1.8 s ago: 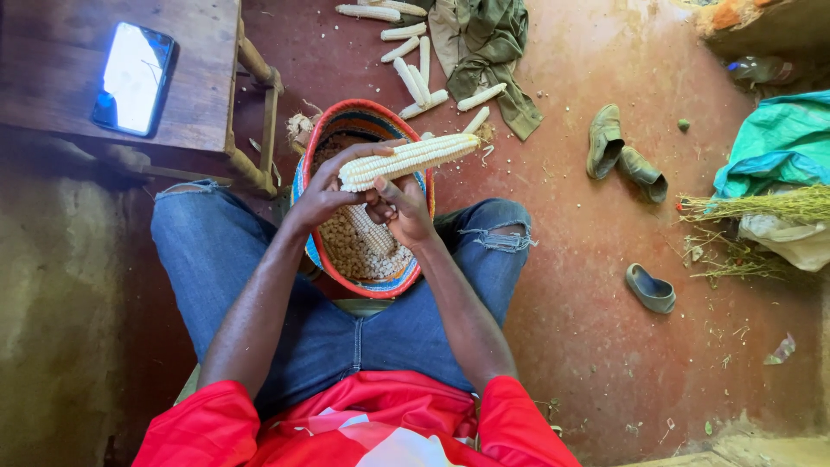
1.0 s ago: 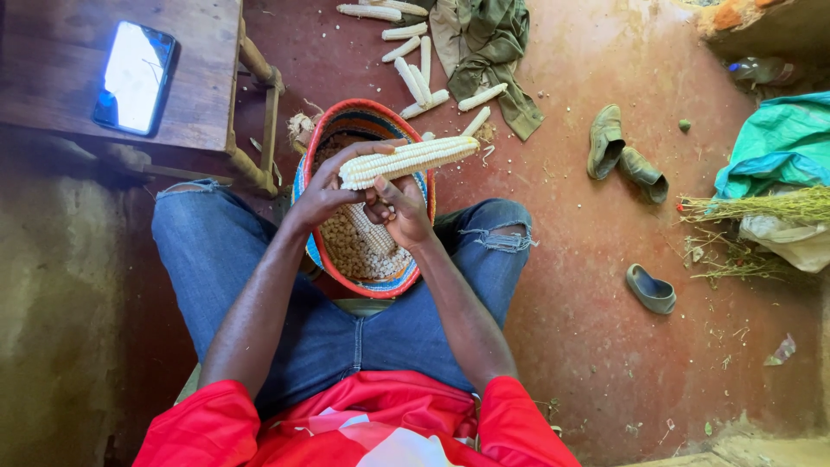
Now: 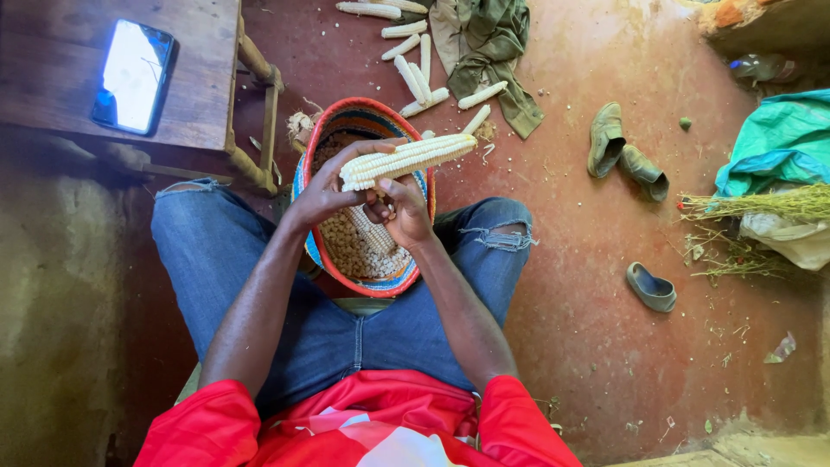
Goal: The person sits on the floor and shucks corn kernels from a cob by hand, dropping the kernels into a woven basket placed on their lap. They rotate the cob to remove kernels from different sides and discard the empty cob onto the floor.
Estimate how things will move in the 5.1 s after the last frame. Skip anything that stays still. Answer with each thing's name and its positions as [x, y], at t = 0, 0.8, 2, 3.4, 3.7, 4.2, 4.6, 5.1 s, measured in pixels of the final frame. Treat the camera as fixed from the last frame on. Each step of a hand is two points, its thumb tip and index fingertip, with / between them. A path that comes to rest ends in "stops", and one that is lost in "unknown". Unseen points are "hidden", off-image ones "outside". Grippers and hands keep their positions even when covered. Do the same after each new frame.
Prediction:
white corn cob with kernels: [407, 160] [409, 159] [411, 158] [414, 153] [413, 150] [394, 152] [404, 153] [355, 149]
left hand: [380, 200]/[391, 147] [380, 193]/[393, 144] [382, 198]/[392, 146] [375, 204]/[397, 154] [388, 200]/[399, 149] [367, 180]/[366, 127] [372, 188]/[366, 126] [337, 162]/[336, 124]
right hand: [384, 182]/[376, 170] [388, 175]/[377, 170] [379, 187]/[375, 164] [376, 197]/[378, 158] [368, 194]/[376, 153] [367, 190]/[367, 158] [417, 157]/[408, 146] [424, 161]/[397, 144]

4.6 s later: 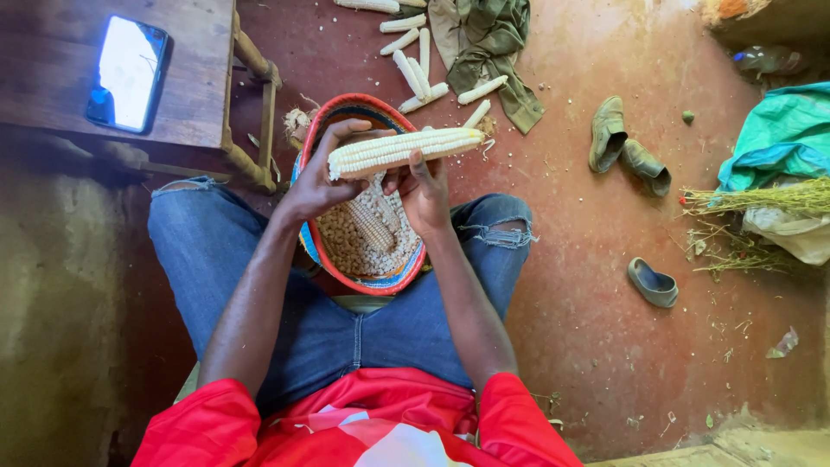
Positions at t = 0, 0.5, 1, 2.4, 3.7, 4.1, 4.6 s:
white corn cob with kernels: [405, 150] [354, 146] [342, 160] [343, 160] [345, 158] [346, 158] [345, 150]
left hand: [372, 185]/[365, 123] [336, 160]/[335, 121] [361, 179]/[354, 135] [368, 176]/[361, 134] [362, 179]/[354, 134] [359, 177]/[354, 133] [359, 167]/[353, 126]
right hand: [418, 154]/[409, 143] [425, 158]/[397, 141] [420, 163]/[393, 140] [417, 159]/[394, 138] [416, 157]/[399, 146] [419, 157]/[397, 142] [415, 153]/[398, 158]

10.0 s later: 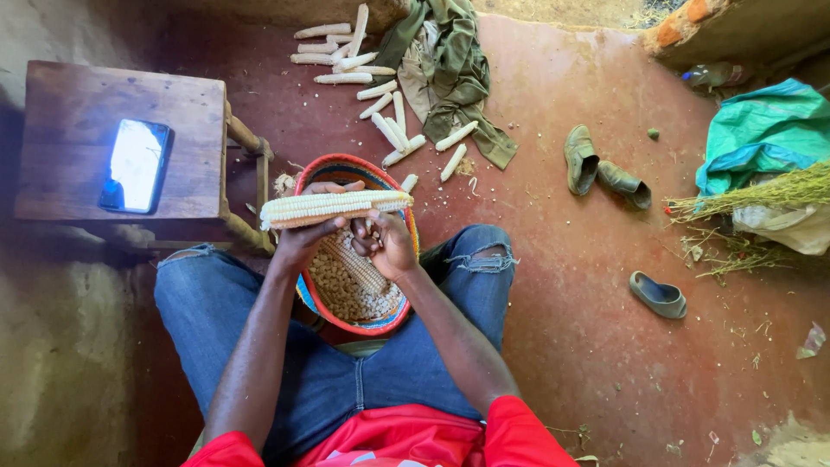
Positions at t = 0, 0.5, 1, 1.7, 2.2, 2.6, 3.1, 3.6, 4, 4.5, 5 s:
right hand: [374, 209]/[366, 217] [375, 207]/[362, 205] [378, 206]/[365, 226] [375, 205]/[363, 221] [375, 208]/[363, 210] [372, 208]/[362, 196] [372, 213]/[361, 205] [375, 206]/[369, 210] [382, 208]/[370, 201] [373, 208]/[371, 211] [373, 211]/[366, 207]

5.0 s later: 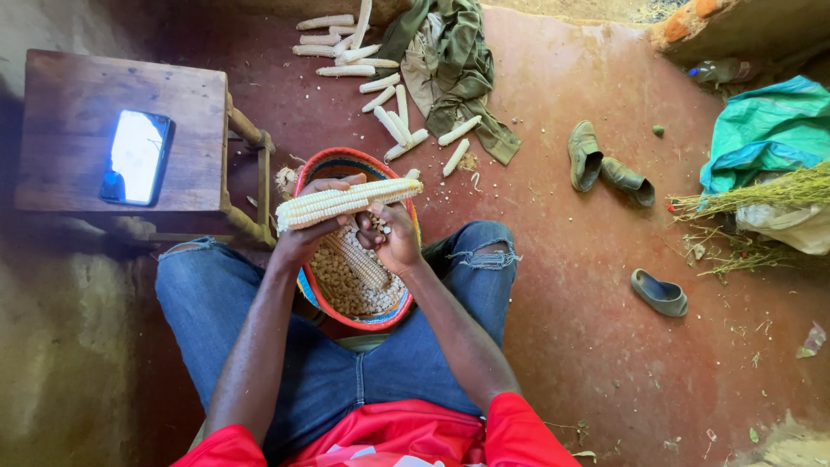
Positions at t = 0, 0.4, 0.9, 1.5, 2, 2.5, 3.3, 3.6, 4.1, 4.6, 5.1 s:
white corn cob with kernels: [349, 201] [349, 201] [351, 203] [351, 204] [355, 202] [354, 201] [362, 201] [362, 202] [368, 198] stops
right hand: [376, 203]/[369, 199] [377, 202]/[368, 198] [372, 202]/[371, 208] [373, 198]/[364, 208] [373, 200]/[361, 201] [372, 206]/[364, 210] [371, 205]/[366, 215] [372, 207]/[367, 216] [375, 206]/[371, 200] [375, 200]/[371, 198] [374, 205]/[371, 210]

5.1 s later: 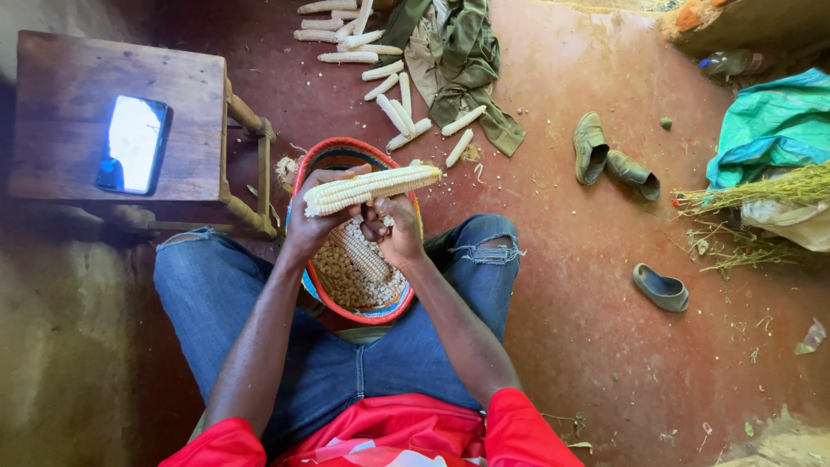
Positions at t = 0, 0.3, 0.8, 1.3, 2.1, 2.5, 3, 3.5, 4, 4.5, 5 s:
left hand: [365, 209]/[350, 171] [370, 211]/[354, 173] [370, 210]/[355, 173] [371, 220]/[355, 168] [371, 220]/[364, 177] [370, 217]/[363, 174] [368, 215]/[361, 172] [369, 222]/[364, 174] [363, 216]/[360, 171] [341, 209]/[352, 168] [360, 219]/[357, 181]
right hand: [377, 198]/[374, 202] [380, 189]/[369, 190] [377, 196]/[372, 186] [374, 192]/[371, 188] [375, 200]/[378, 191] [370, 197]/[363, 190] [374, 201]/[364, 186] [366, 202]/[363, 188] [366, 210]/[365, 191] [360, 205]/[361, 195] [367, 198]/[374, 193]

